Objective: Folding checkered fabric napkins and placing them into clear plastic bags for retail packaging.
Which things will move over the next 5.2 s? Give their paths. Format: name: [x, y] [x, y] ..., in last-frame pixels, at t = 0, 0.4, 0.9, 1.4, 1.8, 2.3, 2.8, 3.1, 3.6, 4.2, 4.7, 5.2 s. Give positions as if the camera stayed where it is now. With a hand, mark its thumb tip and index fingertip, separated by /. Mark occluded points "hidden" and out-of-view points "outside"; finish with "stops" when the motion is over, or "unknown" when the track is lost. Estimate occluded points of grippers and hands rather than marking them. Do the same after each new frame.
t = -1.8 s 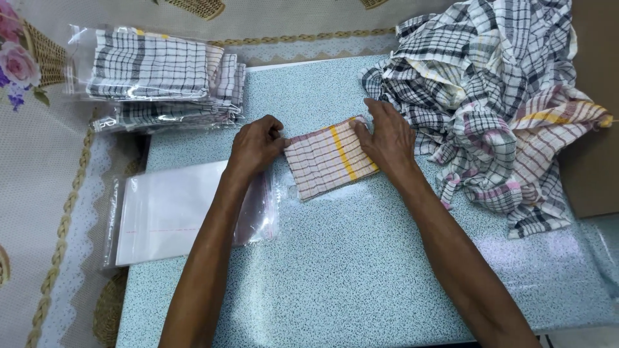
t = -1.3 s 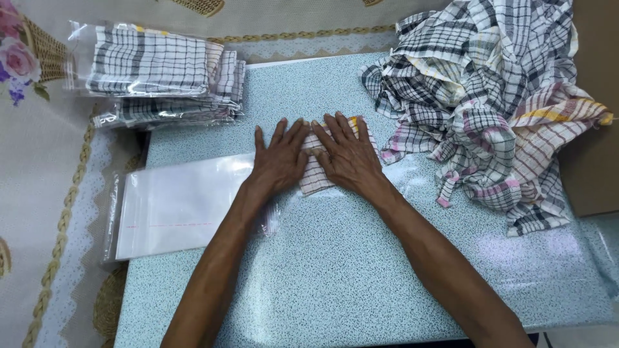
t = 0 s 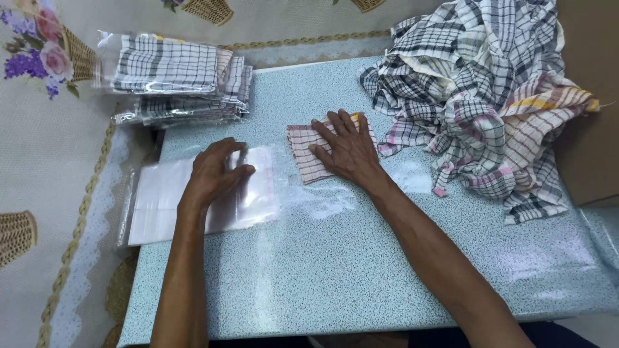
pink checkered napkin with yellow stripes: [329, 149] [335, 141] [335, 139] [338, 139] [333, 137] [351, 133] [347, 131] [347, 131] [347, 131] [347, 131] [341, 133] [347, 132]
clear plastic bag: [206, 194] [208, 194] [208, 192] [209, 192] [221, 188] [240, 181] [253, 177] [254, 174] [273, 168] [277, 164] [273, 162] [272, 154]
left hand: [249, 169]/[243, 147] [263, 147]/[267, 146] [252, 139]/[252, 137] [240, 141]/[239, 136] [255, 134]/[256, 116] [276, 150]/[280, 138] [290, 178]/[285, 149] [282, 147]/[277, 151] [286, 145]/[283, 129] [295, 154]/[297, 145] [267, 152]/[276, 151] [296, 146]/[278, 138]
right hand: [311, 147]/[311, 126] [318, 138]/[323, 116] [320, 137]/[321, 114] [324, 136]/[326, 118] [287, 164]/[285, 144] [305, 146]/[306, 130] [300, 163]/[296, 149] [302, 153]/[307, 133] [321, 153]/[306, 116] [312, 142]/[312, 123] [317, 165]/[317, 158] [327, 143]/[324, 139]

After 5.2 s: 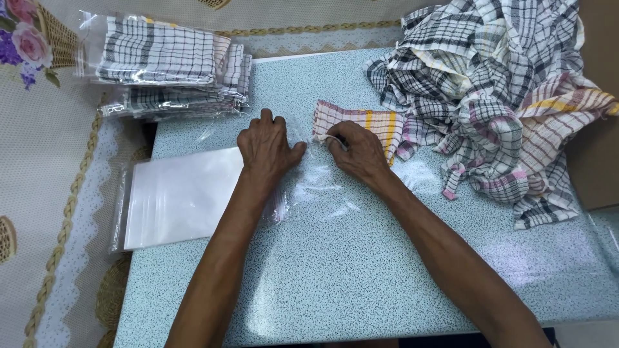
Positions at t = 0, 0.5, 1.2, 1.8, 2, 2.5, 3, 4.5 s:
pink checkered napkin with yellow stripes: [357, 133] [365, 131] [360, 131] [342, 150] [341, 154] [341, 159] [339, 158] [327, 153]
left hand: [299, 144]/[280, 135] [313, 139]/[315, 127] [311, 132]/[305, 123] [293, 133]/[304, 120] [296, 136]/[303, 126] [300, 131]/[303, 113] [291, 117]/[299, 106] [288, 122]/[285, 110]
right hand: [332, 142]/[328, 137] [339, 132]/[337, 129] [326, 141]/[326, 139] [308, 173]/[311, 179] [324, 143]/[314, 128] [311, 153]/[307, 138] [301, 170]/[294, 144] [291, 172]/[282, 151]

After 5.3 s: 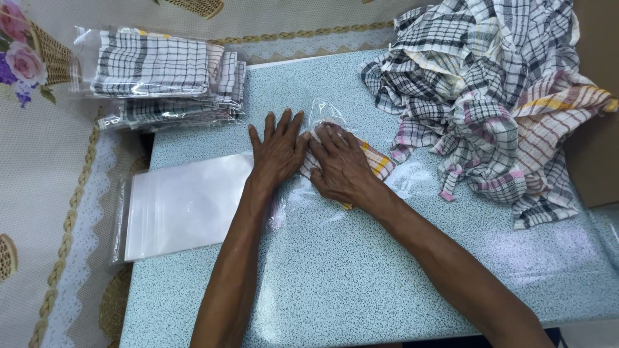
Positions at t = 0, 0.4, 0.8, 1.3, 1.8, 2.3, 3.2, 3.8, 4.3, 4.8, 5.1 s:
pink checkered napkin with yellow stripes: [344, 166] [344, 171] [341, 171] [339, 167] [337, 166] [336, 165] [331, 159] [332, 159] [328, 155] [325, 151] [324, 148]
clear plastic bag: [306, 145] [305, 145] [305, 144] [307, 143] [308, 143] [307, 142] [305, 131] [313, 138] [318, 134] stops
left hand: [308, 133]/[302, 116] [299, 131]/[291, 115] [298, 130]/[292, 114] [294, 128]/[286, 113] [315, 137]/[305, 111] [309, 146]/[312, 131] [305, 150]/[309, 137] [323, 157]/[329, 146] [321, 153]/[328, 145] [324, 151]/[330, 142] [318, 148]/[325, 140]
right hand: [309, 170]/[308, 139] [310, 159]/[326, 128] [308, 158]/[316, 136] [305, 163]/[315, 130] [312, 152]/[314, 130] [317, 156]/[313, 135] [319, 170]/[313, 150] [322, 173]/[313, 157] [313, 175]/[311, 151] [313, 156]/[302, 122] [311, 152]/[298, 121]

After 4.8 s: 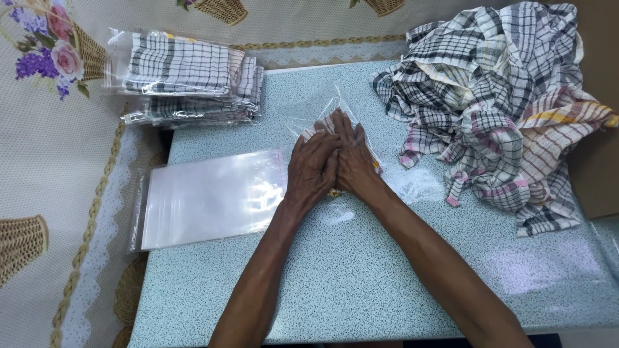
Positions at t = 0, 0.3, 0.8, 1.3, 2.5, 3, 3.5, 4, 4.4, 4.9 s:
pink checkered napkin with yellow stripes: [338, 153] [336, 150] [327, 138] [326, 134] [321, 130] [324, 130] [326, 125] stops
left hand: [337, 152]/[343, 145] [332, 149]/[338, 142] [337, 149]/[341, 140] [333, 147]/[339, 140] [315, 139]/[307, 127] [311, 136]/[308, 125] [310, 137]/[309, 125] [310, 135]/[309, 129] [308, 139]/[309, 128] [305, 145]/[308, 127]
right hand: [326, 157]/[316, 124] [324, 154]/[313, 124] [317, 138]/[308, 111] [306, 134]/[308, 109] [312, 140]/[308, 116] [315, 128]/[315, 108] [309, 128]/[320, 103] [313, 120]/[322, 103] [319, 151]/[320, 131] [335, 154]/[337, 135]

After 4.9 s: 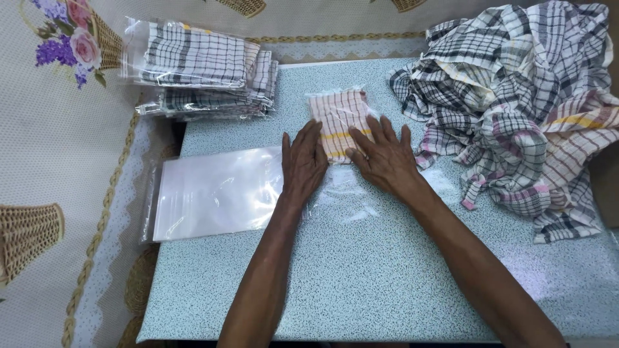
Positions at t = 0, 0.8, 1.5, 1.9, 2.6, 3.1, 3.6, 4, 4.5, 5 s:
pink checkered napkin with yellow stripes: [344, 127] [352, 175] [337, 137] [331, 131] [354, 117] [331, 118] [199, 48] stops
clear plastic bag: [344, 132] [348, 176] [335, 137] [329, 131] [348, 114] [328, 115] [197, 46] stops
left hand: [319, 143]/[323, 125] [325, 156]/[325, 123] [295, 134]/[282, 109] [289, 126]/[280, 111] [267, 118]/[300, 107] [298, 111]/[280, 75] [241, 66]/[221, 61] [324, 91]/[314, 77] [375, 133]/[372, 127] [365, 135]/[365, 126]
right hand: [350, 153]/[352, 133] [376, 143]/[383, 126] [372, 157]/[382, 113] [375, 170]/[382, 107] [392, 125]/[393, 115] [379, 134]/[408, 106] [368, 137]/[375, 115] [366, 136]/[371, 119] [375, 141]/[369, 124] [370, 140]/[364, 127]

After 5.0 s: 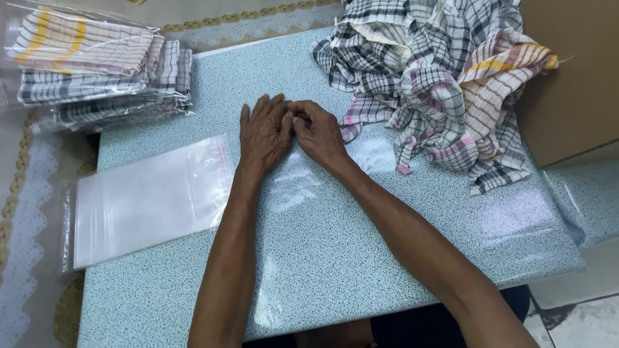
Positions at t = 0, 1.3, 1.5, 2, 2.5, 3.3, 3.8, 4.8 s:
black and white checkered napkin: hidden [369, 81] [367, 79] [359, 87] [344, 100] [314, 84] [292, 94] [281, 124]
left hand: [289, 115]/[291, 105] [292, 114]/[290, 106] [292, 116]/[290, 108] [297, 98]/[301, 92] [303, 110]/[312, 106] [275, 108]/[284, 108] [241, 101]/[238, 96] [253, 117]/[272, 107]
right hand: [296, 119]/[287, 106] [325, 97]/[319, 82] [359, 98]/[350, 77] [315, 98]/[312, 87] [325, 110]/[318, 87] [344, 106]/[332, 94] [334, 99]/[335, 109] [316, 114]/[313, 112]

